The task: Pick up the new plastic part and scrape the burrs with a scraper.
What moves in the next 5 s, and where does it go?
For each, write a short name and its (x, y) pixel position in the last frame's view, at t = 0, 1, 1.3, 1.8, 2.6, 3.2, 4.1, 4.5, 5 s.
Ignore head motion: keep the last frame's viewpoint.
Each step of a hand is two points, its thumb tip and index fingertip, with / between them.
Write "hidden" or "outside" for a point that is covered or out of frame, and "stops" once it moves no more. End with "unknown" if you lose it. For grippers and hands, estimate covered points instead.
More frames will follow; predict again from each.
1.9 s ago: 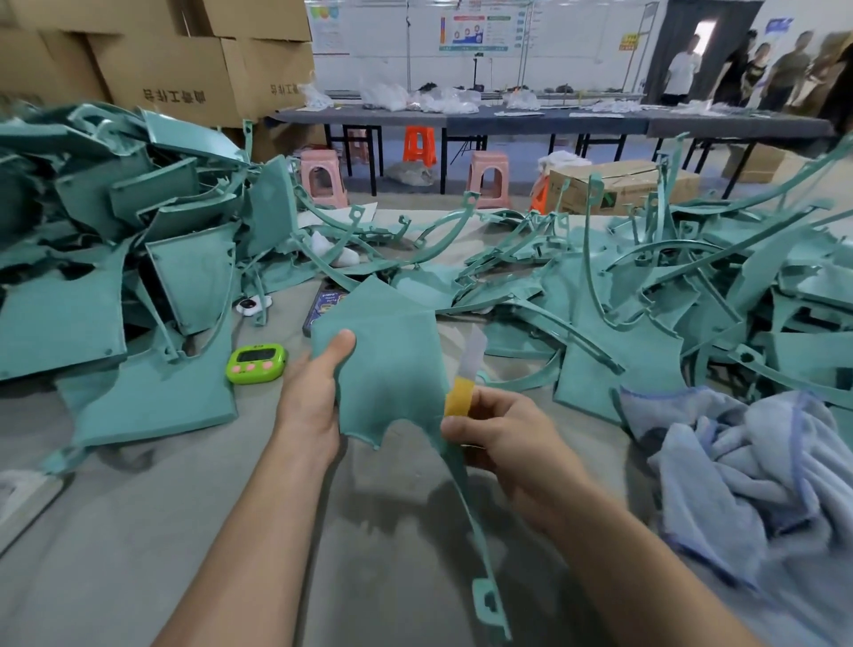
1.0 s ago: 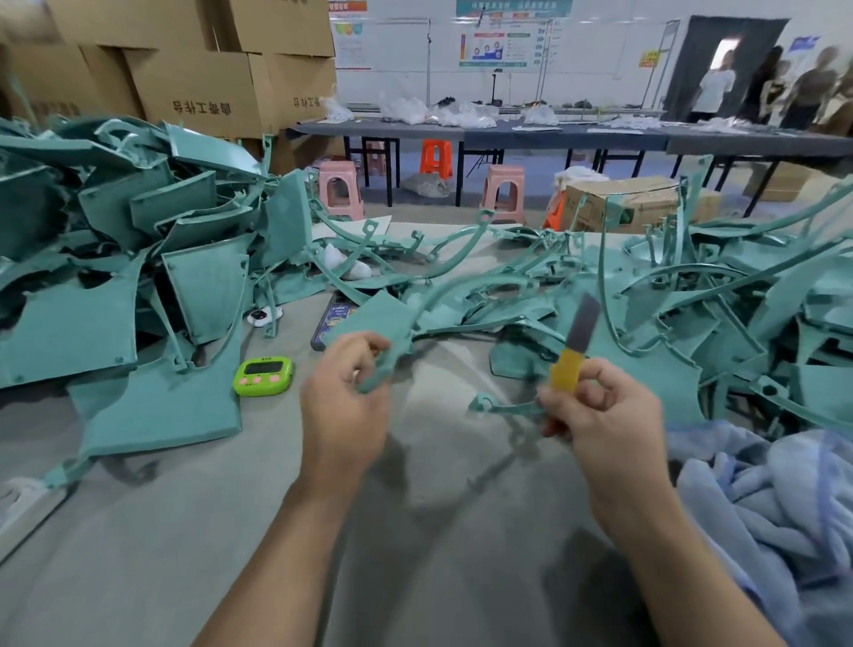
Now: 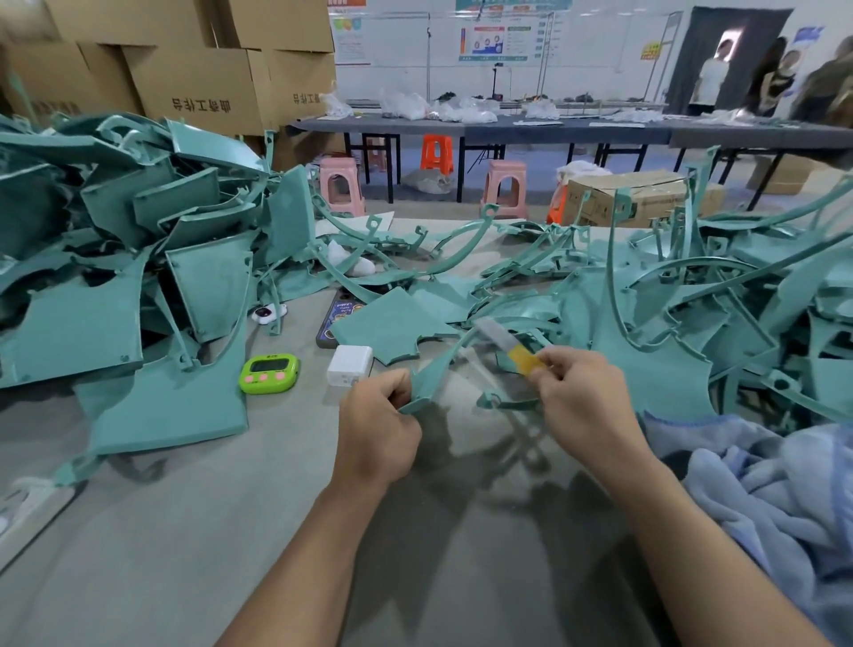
teal plastic panel with long curved arm: (433, 376) (421, 362) (426, 358) (412, 376) (418, 417) (414, 408) (408, 422) (405, 415) (399, 399)
yellow-handled scraper: (520, 355) (609, 347) (522, 341) (582, 325) (517, 372) (503, 393) (502, 400) (499, 406) (501, 389)
left hand: (394, 421)/(396, 413) (361, 413)/(363, 397) (368, 413)/(368, 395) (404, 398)/(408, 361) (401, 391)/(413, 389) (397, 383)/(412, 381) (395, 397)/(413, 397) (388, 389)/(405, 389) (378, 377)/(396, 369)
right hand: (535, 366)/(531, 387) (617, 359)/(614, 385) (532, 361)/(526, 379) (590, 351)/(574, 369) (533, 382)/(528, 393) (524, 403)/(514, 409) (519, 405)/(503, 394) (518, 410)/(504, 410) (515, 409)/(520, 426)

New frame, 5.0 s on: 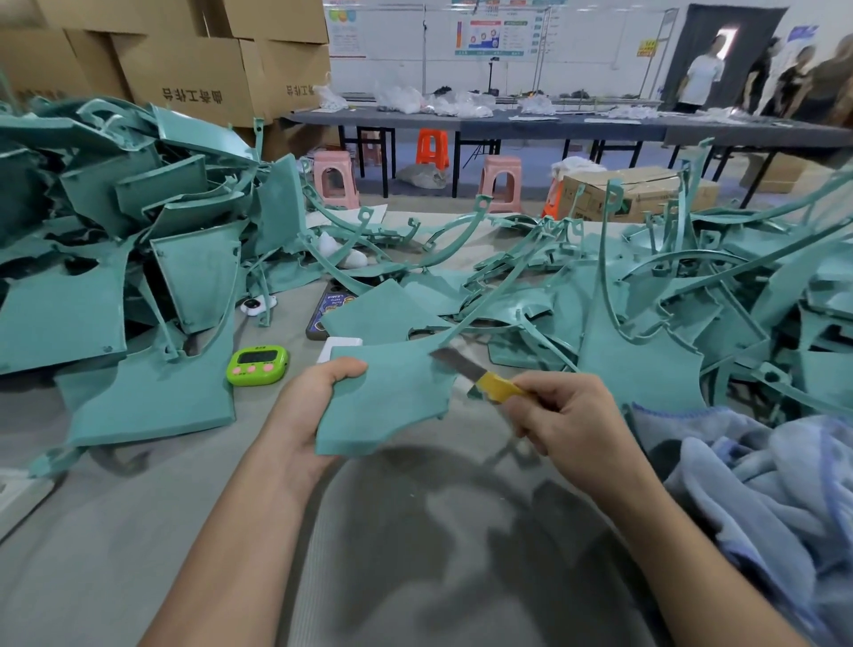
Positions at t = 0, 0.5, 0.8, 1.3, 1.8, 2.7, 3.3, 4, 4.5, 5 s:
teal plastic panel with long curved arm: (386, 394) (383, 391) (385, 389) (396, 377) (392, 375) (444, 400) (419, 373) (403, 380) (394, 373) (386, 365)
yellow-handled scraper: (489, 383) (482, 382) (483, 377) (477, 377) (457, 395) (494, 378) (533, 351) (487, 393) (499, 381) (487, 386)
left hand: (366, 372)/(383, 364) (363, 370)/(379, 361) (364, 370)/(379, 360) (377, 366)/(381, 367) (374, 366)/(376, 364) (388, 357)/(409, 348) (394, 364)/(395, 341) (346, 392)/(349, 354) (343, 390)/(339, 350) (340, 394)/(319, 350)
right hand: (503, 403)/(508, 420) (495, 401)/(491, 409) (492, 398)/(488, 408) (485, 394)/(486, 416) (472, 414)/(468, 428) (495, 403)/(486, 410) (535, 376)/(519, 387) (495, 415)/(490, 437) (504, 404)/(498, 426) (492, 412)/(486, 436)

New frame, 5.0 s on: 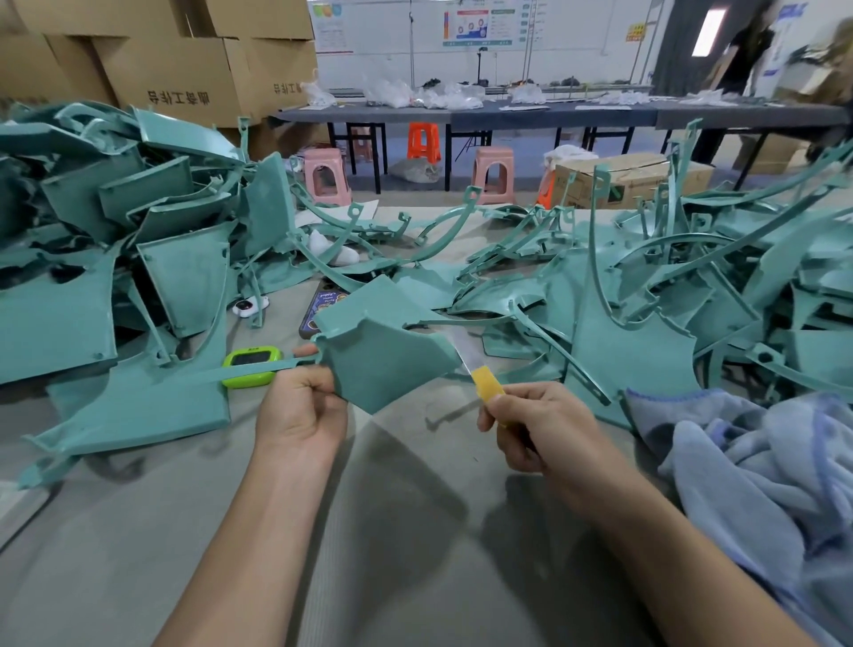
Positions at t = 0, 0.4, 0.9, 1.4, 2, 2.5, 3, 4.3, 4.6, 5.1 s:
teal plastic panel with long curved arm: (382, 362) (412, 340) (399, 346) (409, 354) (413, 354) (421, 354) (420, 363) (417, 362) (429, 359) (423, 384)
yellow-handled scraper: (484, 379) (511, 347) (475, 392) (515, 356) (435, 412) (425, 422) (460, 398) (532, 352) (505, 363) (526, 350)
left hand: (337, 392)/(313, 349) (366, 353)/(377, 328) (368, 363)/(380, 346) (372, 363)/(378, 347) (370, 362)/(381, 348) (376, 365)/(385, 349) (375, 365)/(383, 351) (412, 403)/(422, 348) (422, 401)/(436, 359) (412, 384)/(413, 351)
right hand: (490, 405)/(484, 430) (507, 367)/(492, 388) (476, 407)/(469, 404) (505, 376)/(510, 405) (442, 428)/(458, 447) (438, 434)/(461, 450) (459, 413)/(478, 430) (521, 375)/(504, 396) (496, 387)/(487, 412) (521, 373)/(525, 404)

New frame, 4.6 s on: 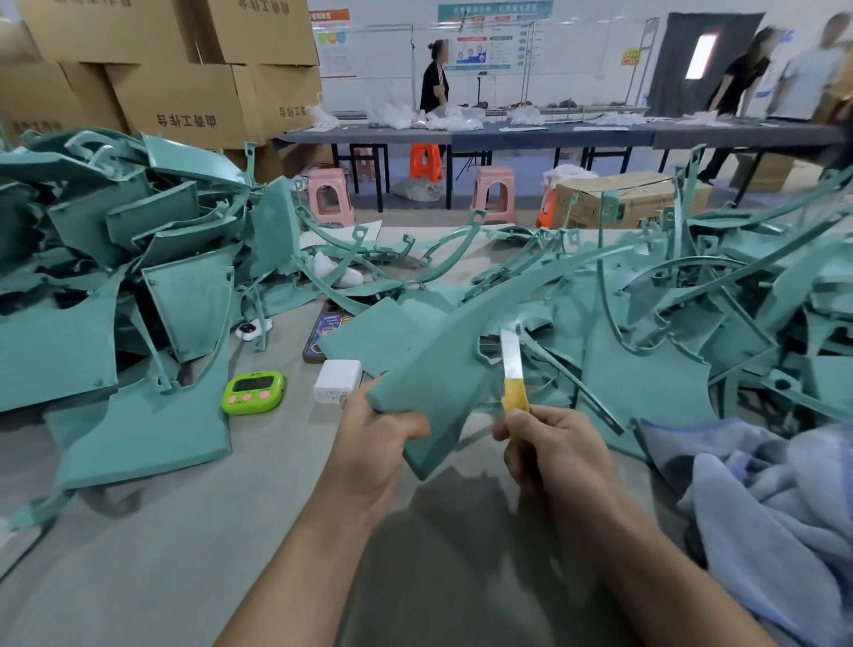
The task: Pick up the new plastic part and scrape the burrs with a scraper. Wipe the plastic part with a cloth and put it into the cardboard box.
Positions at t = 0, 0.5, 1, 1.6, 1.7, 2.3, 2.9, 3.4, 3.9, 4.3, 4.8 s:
teal plastic panel with long curved arm: (437, 387) (431, 412) (425, 447) (414, 358) (439, 376) (437, 383) (357, 378) (380, 391) (443, 396) (436, 366) (453, 443)
yellow-handled scraper: (514, 387) (540, 375) (596, 353) (546, 371) (510, 392) (525, 377) (490, 494) (482, 520) stops
light blue cloth: (765, 520) (765, 520) (765, 520) (765, 520) (765, 520) (765, 520) (765, 520) (768, 542) (716, 513) (658, 502) (682, 491)
left hand: (430, 430)/(445, 386) (420, 412)/(421, 378) (411, 438)/(428, 405) (406, 388)/(415, 350) (423, 401)/(452, 355) (419, 399)/(448, 364) (343, 374)/(333, 359) (333, 370)/(345, 364) (425, 393)/(434, 384) (401, 369)/(421, 349) (409, 368)/(443, 377)
right hand: (506, 414)/(497, 441) (532, 400)/(537, 433) (597, 373)/(607, 414) (545, 392)/(563, 427) (509, 414)/(534, 451) (519, 404)/(524, 435) (491, 475)/(529, 505) (692, 474)/(718, 476) (518, 359)/(518, 366) (433, 413)/(429, 407) (464, 347)/(461, 318)

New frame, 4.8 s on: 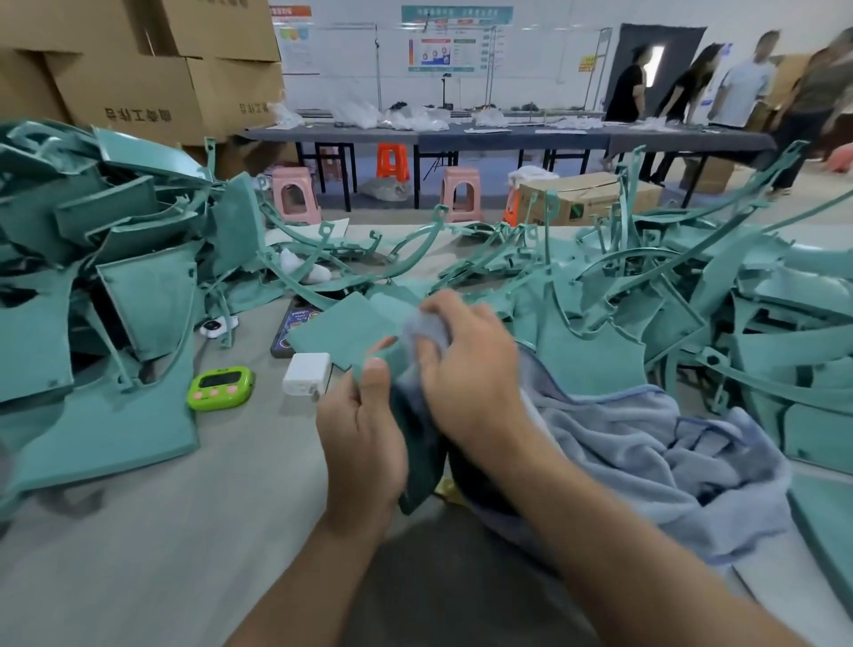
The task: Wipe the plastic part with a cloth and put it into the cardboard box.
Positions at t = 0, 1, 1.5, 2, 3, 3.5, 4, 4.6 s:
teal plastic panel with long curved arm: (413, 427) (383, 370) (419, 418) (402, 375) (403, 403) (406, 390) (388, 377) (426, 374)
light blue cloth: (613, 454) (608, 482) (606, 479) (604, 475) (605, 472) (609, 455) (630, 477) (616, 505)
left hand: (370, 357)/(403, 366) (331, 355)/(358, 366) (359, 362)/(385, 360) (378, 351)/(442, 356) (405, 394)/(403, 387) (413, 395)/(403, 404) (372, 366)/(361, 365) (423, 382)/(378, 313)
right hand: (422, 336)/(419, 310) (397, 421)/(387, 417) unknown

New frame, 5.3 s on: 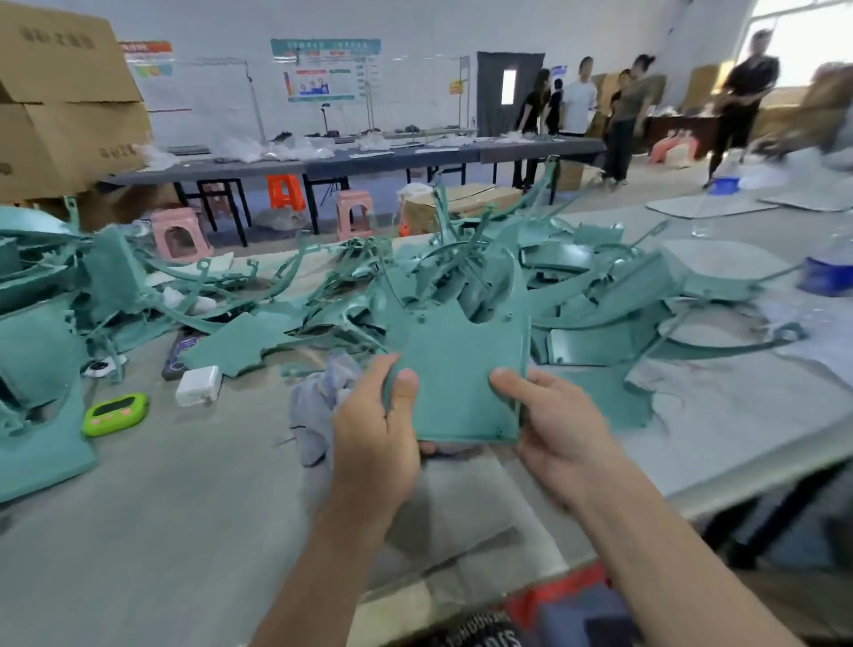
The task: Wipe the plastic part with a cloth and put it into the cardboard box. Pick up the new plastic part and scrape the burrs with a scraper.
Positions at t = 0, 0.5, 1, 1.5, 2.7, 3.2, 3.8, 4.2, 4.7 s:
teal plastic panel with long curved arm: (456, 371) outside outside outside hidden hidden hidden hidden hidden
teal plastic panel with long curved arm: (237, 341) (237, 341) (237, 341) (237, 341) (237, 341) (237, 341) (237, 341) (237, 341) (189, 325)
teal plastic panel with long curved arm: (361, 308) (361, 308) (361, 308) (361, 308) (361, 308) (361, 308) (354, 299) (351, 274) (308, 291)
left hand: (403, 366)/(414, 363) (766, 523)/(801, 508) outside outside (394, 324)/(388, 322) (283, 381)/(269, 353) (288, 347)/(289, 345) (324, 344)/(324, 333) (201, 337)/(209, 333)
right hand: (486, 376)/(469, 375) outside/(852, 599) outside outside (494, 348)/(482, 333) (368, 332)/(371, 307) (397, 325)/(388, 303) (410, 297)/(399, 273) (305, 354)/(311, 341)

